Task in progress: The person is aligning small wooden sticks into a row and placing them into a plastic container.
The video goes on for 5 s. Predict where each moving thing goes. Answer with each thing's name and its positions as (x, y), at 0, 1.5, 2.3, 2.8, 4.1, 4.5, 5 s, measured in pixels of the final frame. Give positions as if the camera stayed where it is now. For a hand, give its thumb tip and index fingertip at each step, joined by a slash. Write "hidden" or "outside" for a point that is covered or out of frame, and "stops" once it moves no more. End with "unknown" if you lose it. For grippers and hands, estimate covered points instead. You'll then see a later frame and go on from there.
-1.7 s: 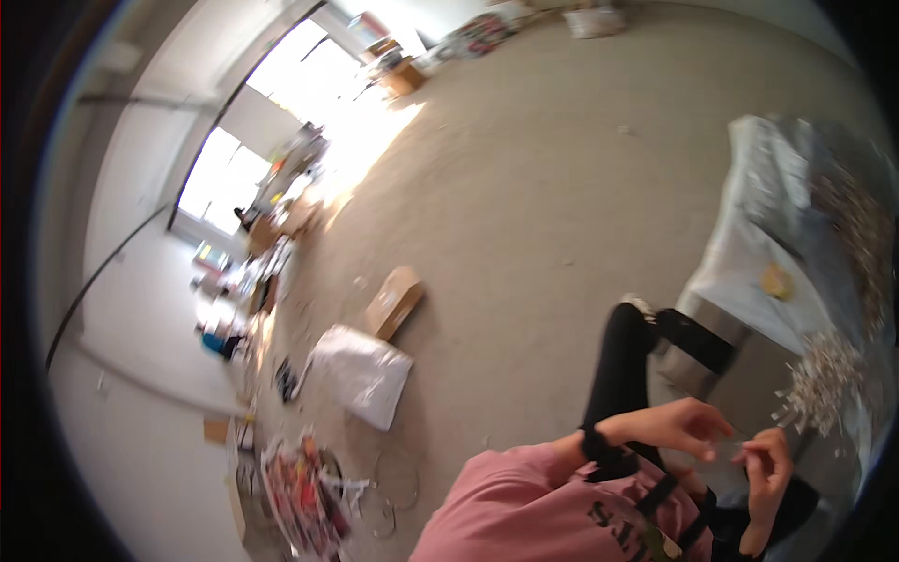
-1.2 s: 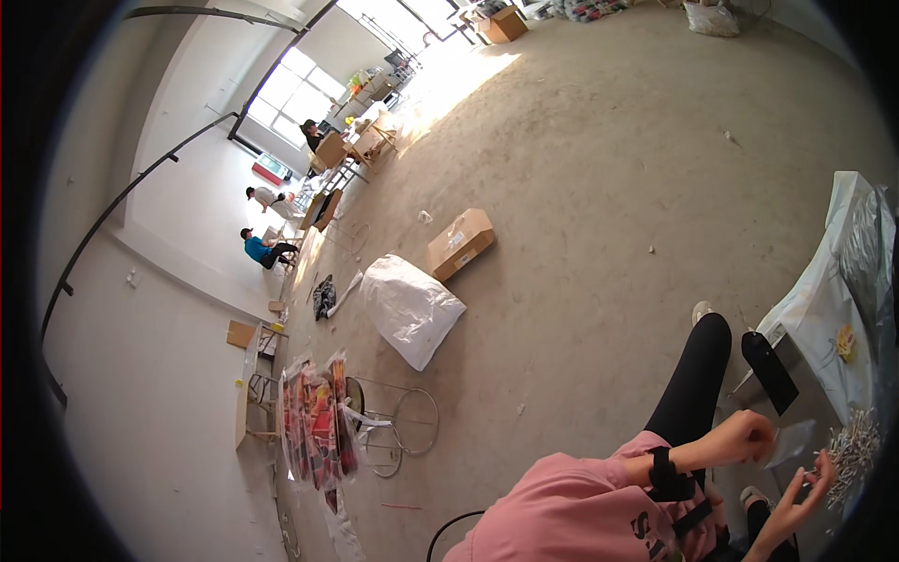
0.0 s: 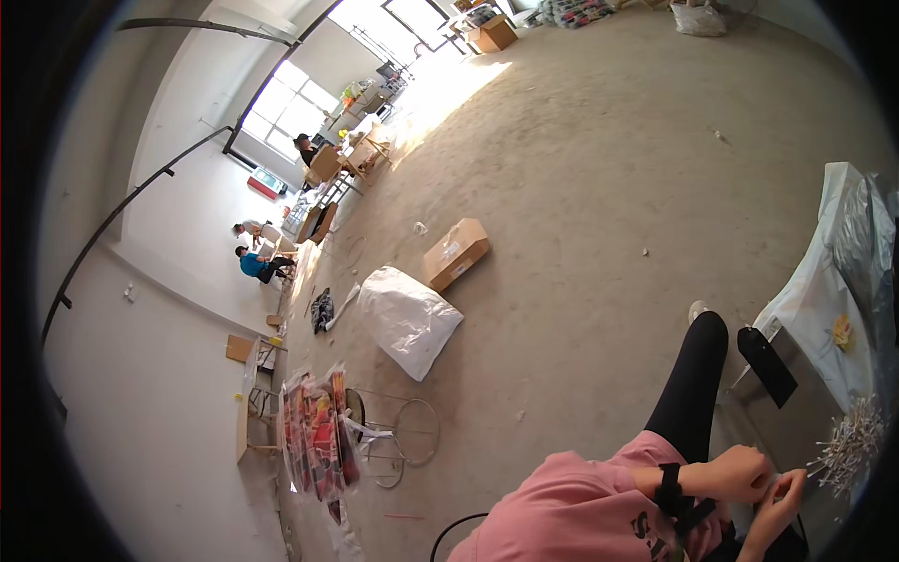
small clear plastic bag: hidden hidden (698, 318) (721, 321) (738, 340) (746, 344) (750, 346)
left hand: (746, 493)/(747, 480) (716, 523)/(738, 502) (700, 311)/(700, 299) (709, 321)/(716, 311) (726, 348)/(751, 329) (733, 357)/(760, 337) (735, 360)/(760, 337)
right hand: (781, 481)/(785, 479) (737, 510)/(741, 503) (747, 511)/(777, 486) (745, 516)/(779, 491) (742, 519)/(778, 495) stops

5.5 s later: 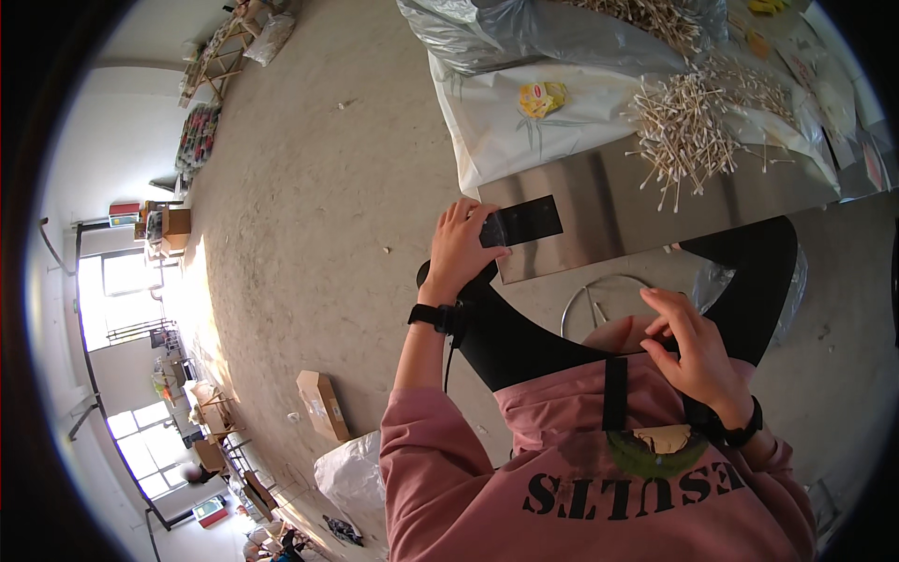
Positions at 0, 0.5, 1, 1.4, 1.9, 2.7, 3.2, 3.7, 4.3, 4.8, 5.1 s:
row of wooden cotton swabs: hidden hidden (673, 187) (653, 187) (638, 182) (644, 184) (627, 188) (624, 194) (651, 190) (639, 196) (641, 196)
left hand: (502, 252)/(495, 209) (501, 255)/(496, 212) (539, 225)/(524, 194) (261, 546)/outside (808, 455)/(829, 502) (639, 205)/(636, 172) (611, 219)/(619, 204) (609, 221)/(619, 211) (648, 197)/(663, 174) (639, 207)/(637, 174) (638, 208)/(638, 177)
right hand: (649, 344)/(647, 294) (672, 308)/(677, 255) (681, 219)/(684, 186) (664, 221)/(654, 186) (663, 201)/(648, 170) (676, 201)/(672, 153) (654, 214)/(639, 190) (646, 212)/(633, 194) (679, 179)/(679, 155) (693, 168)/(692, 161) (709, 161)/(710, 155)

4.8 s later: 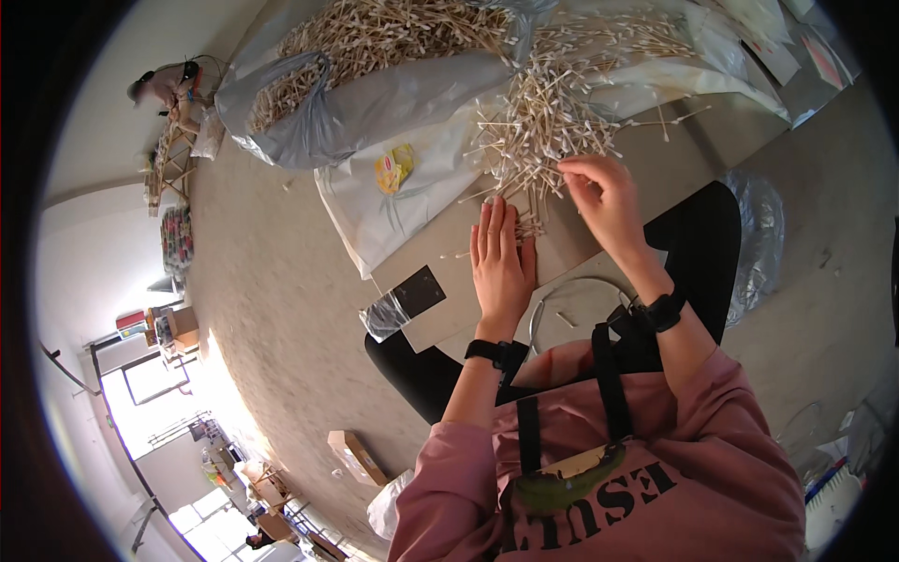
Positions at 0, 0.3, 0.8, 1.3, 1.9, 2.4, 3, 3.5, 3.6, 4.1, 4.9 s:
small handful of cotton swabs: hidden hidden hidden hidden hidden (598, 146) (586, 169) (576, 187) (583, 180) (573, 185) (574, 162)
left hand: (527, 238)/(511, 206) (525, 239)/(512, 209) (529, 237)/(517, 210) (532, 236)/(518, 210) (534, 236)/(519, 209) (533, 235)/(518, 209) (535, 234)/(517, 208) (533, 240)/(530, 227) stops
right hand: (569, 177)/(564, 169) (587, 160)/(587, 151) (605, 145)/(594, 134) (588, 161)/(583, 154) (583, 163)/(580, 161) (589, 145)/(596, 140) (572, 203)/(584, 199) (572, 195)/(567, 189) (565, 195)/(565, 196) (548, 206)/(567, 204) (569, 154)/(570, 152)

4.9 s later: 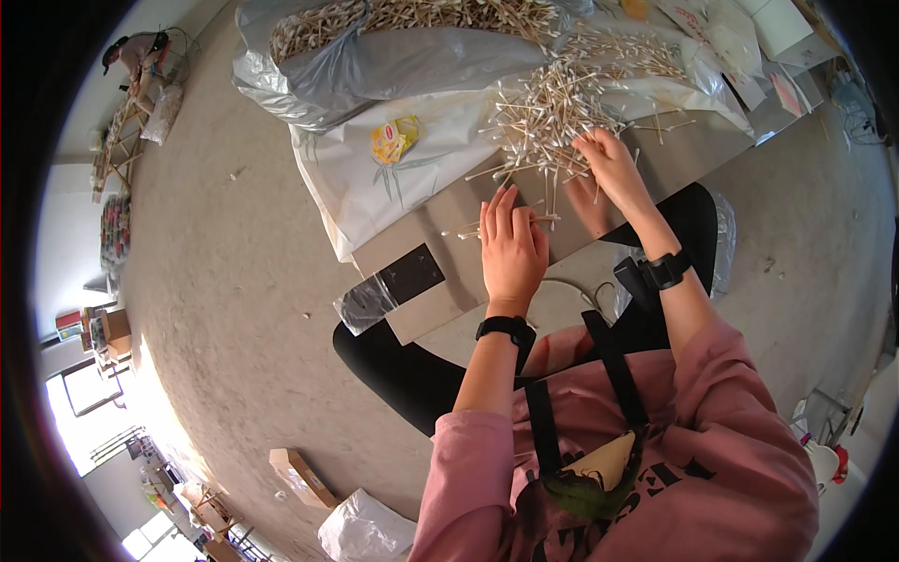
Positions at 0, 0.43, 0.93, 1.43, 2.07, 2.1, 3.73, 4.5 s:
small handful of cotton swabs: (575, 155) (575, 144) (609, 147) (581, 150) (585, 142) (585, 142) (584, 152) (572, 137)
right hand: (574, 147)/(571, 147) (561, 162)/(570, 160) (605, 155)/(598, 158) (558, 172)/(573, 171) (583, 148)/(580, 146) (579, 148)/(577, 145) (579, 127)/(580, 143) (553, 149)/(561, 150)

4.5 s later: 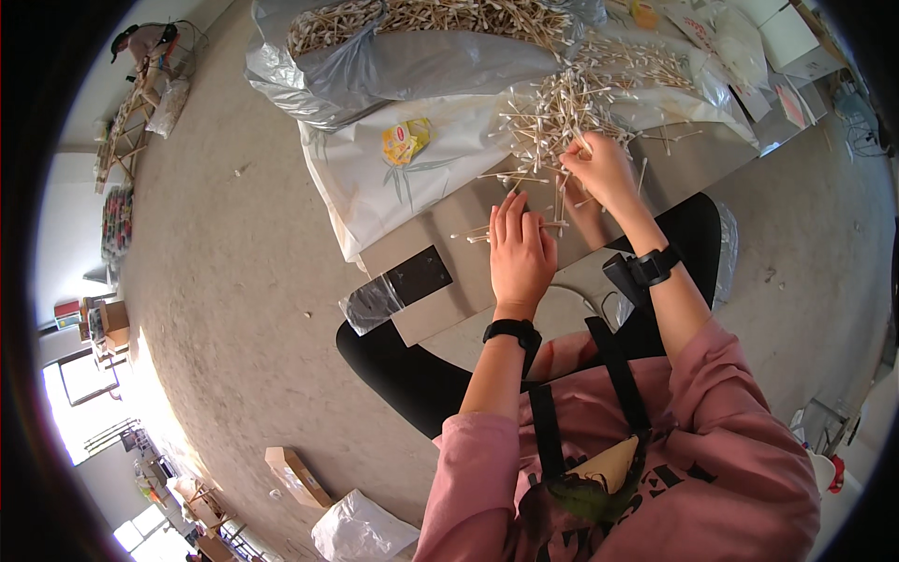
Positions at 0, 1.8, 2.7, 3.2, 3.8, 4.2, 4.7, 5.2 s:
row of wooden cotton swabs: hidden hidden (526, 228) (505, 225) (509, 231) (508, 232) (510, 231) (527, 232)
small handful of cotton swabs: (583, 145) (635, 175) (743, 297) (646, 314) (683, 297) hidden hidden hidden
right hand: (564, 156)/(571, 157) (624, 177)/(614, 186) (742, 288)/(735, 291) (645, 305)/(643, 309) (678, 296)/(685, 292) (671, 295)/(678, 285) (681, 289)/(683, 287) (735, 278)/(729, 285)

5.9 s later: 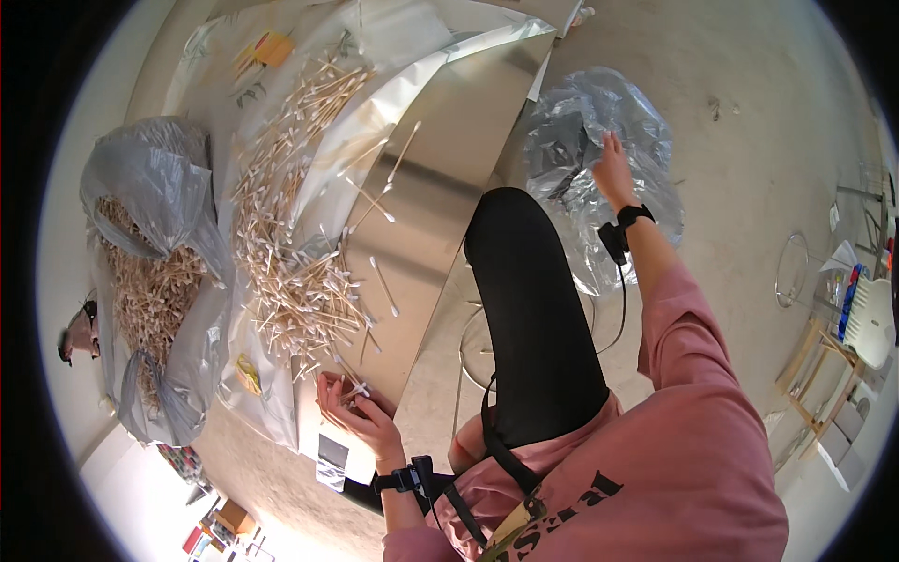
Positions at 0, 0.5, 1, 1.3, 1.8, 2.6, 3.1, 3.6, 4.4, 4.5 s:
row of wooden cotton swabs: (354, 392) (352, 394) (359, 387) (354, 389) (350, 394) (339, 409) (353, 410) (351, 413) (360, 416) (353, 410)
left hand: (355, 397)/(337, 384) (354, 398)/(337, 385) (363, 390)/(343, 375) (365, 390)/(339, 381) (370, 418)/(332, 411) (335, 429)/(311, 421) (333, 415)/(329, 409) (362, 429)/(347, 423) (344, 414)/(340, 413) (343, 413)/(339, 409)
right hand: (602, 162)/(608, 136) (577, 238)/(584, 234) (579, 254)/(582, 251) (604, 167)/(593, 158) (410, 272)/(397, 270) (364, 400)/(347, 398) (366, 390)/(351, 391) (363, 393)/(344, 392) (369, 402)/(358, 402) (361, 399)/(339, 400)

